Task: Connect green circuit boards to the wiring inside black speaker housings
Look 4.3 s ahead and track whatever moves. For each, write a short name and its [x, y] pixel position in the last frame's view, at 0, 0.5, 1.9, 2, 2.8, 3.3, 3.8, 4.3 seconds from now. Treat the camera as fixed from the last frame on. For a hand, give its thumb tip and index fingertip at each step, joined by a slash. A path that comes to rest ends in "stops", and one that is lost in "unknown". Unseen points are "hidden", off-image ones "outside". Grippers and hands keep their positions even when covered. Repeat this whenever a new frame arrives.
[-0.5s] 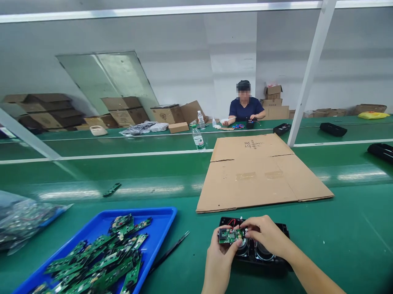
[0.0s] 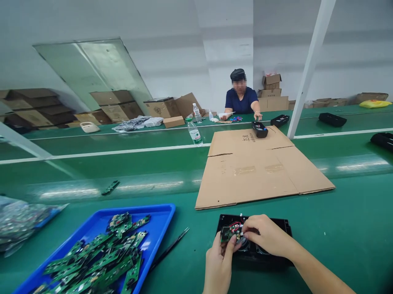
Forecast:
right hand: [246, 233]/[243, 241] [245, 232]/[247, 241] [243, 234]/[243, 231] [242, 233]/[244, 233] [246, 233]/[244, 239] [246, 230]/[244, 239] [250, 233]/[243, 241] [246, 231]/[241, 232]

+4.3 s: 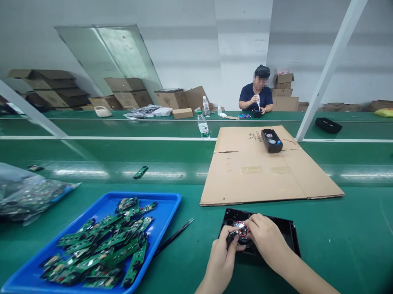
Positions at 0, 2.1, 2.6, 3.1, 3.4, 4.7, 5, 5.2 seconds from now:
black speaker housing: [271, 140] [271, 140] [268, 141] [256, 181] [262, 195] [262, 217] [261, 224] [264, 227]
green circuit board: [141, 172] [141, 172] [141, 172] [141, 172] [141, 172] [181, 174] [192, 175] [200, 197]
left hand: [239, 232]/[242, 232] [241, 194]/[241, 183] unknown
right hand: [251, 229]/[245, 230] [290, 171]/[287, 163] [262, 155]/[263, 152] [274, 179]/[265, 179] [255, 201]/[261, 197] unknown

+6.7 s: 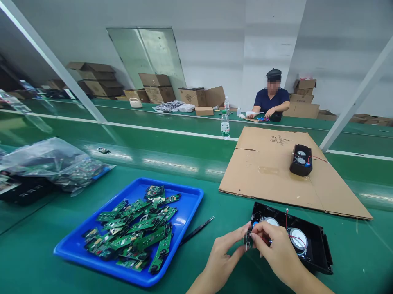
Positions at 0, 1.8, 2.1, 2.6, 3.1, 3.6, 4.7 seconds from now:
black speaker housing: [291, 238] [277, 231] [286, 236] [285, 235] [289, 232] stops
green circuit board: [249, 236] [238, 221] [240, 228] [270, 247] [267, 229] [269, 229] [271, 231]
left hand: [246, 246]/[252, 231] [240, 228]/[236, 211] [243, 238]/[241, 217] [281, 257]/[272, 238] [275, 234]/[266, 219] [272, 234]/[263, 211] [272, 233]/[275, 225]
right hand: [252, 233]/[251, 243] [253, 215]/[245, 206] [287, 216]/[279, 216] [307, 242]/[300, 242] [284, 235]/[279, 242] [280, 233]/[278, 239] [278, 229]/[276, 226]

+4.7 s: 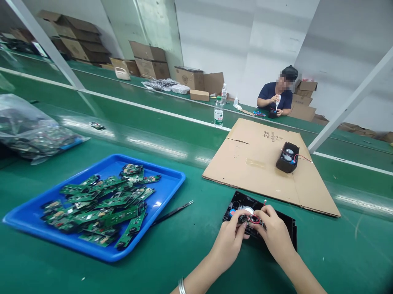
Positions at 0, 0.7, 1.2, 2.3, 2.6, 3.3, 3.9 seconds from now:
left hand: [246, 222]/[251, 215] [247, 218]/[243, 215] [245, 215]/[240, 217] [247, 218]/[243, 221] [247, 218]/[247, 220] [247, 222]/[249, 225] [247, 219]/[246, 220]
right hand: [253, 219]/[253, 216] [255, 223]/[253, 223] [255, 222]/[248, 222] [254, 220]/[251, 222] [255, 221]/[253, 227] [255, 221]/[252, 216] [267, 251]/[263, 205]

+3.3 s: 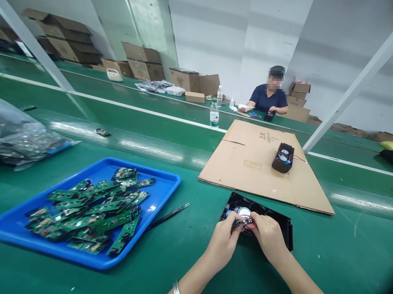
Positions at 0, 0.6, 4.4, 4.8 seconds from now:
left hand: [243, 223]/[245, 226] [243, 220]/[242, 221] [127, 229]/[129, 221] [119, 216]/[119, 219]
right hand: [251, 222]/[248, 217] [264, 251]/[259, 206] [229, 198]/[227, 187] [221, 201]/[220, 196]

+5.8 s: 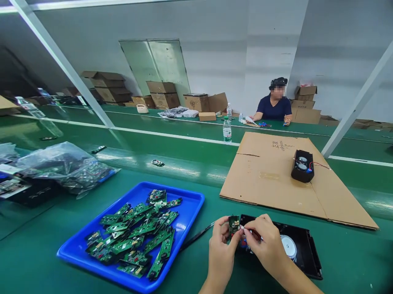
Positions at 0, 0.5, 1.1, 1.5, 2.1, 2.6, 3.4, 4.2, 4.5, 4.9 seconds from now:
green circuit board: [234, 226] [236, 232] [236, 226] [239, 230] [238, 235] [254, 270] [257, 238] [257, 238] [259, 240] [257, 243]
left hand: [240, 227]/[232, 218] [245, 233]/[242, 215] [235, 223]/[242, 212] [239, 225]/[248, 218] [242, 234]/[253, 239] [262, 272]/[261, 264] [262, 241]/[260, 232] [264, 239]/[265, 237] [262, 239]/[265, 236] [262, 243]/[267, 235]
right hand: [247, 227]/[244, 235] [251, 222]/[246, 225] [248, 226]/[244, 232] [248, 226]/[244, 234] [246, 232]/[242, 240] [279, 241]/[274, 238] [268, 238]/[267, 244] [270, 238]/[269, 252] [266, 239]/[267, 244] [266, 243]/[263, 241]

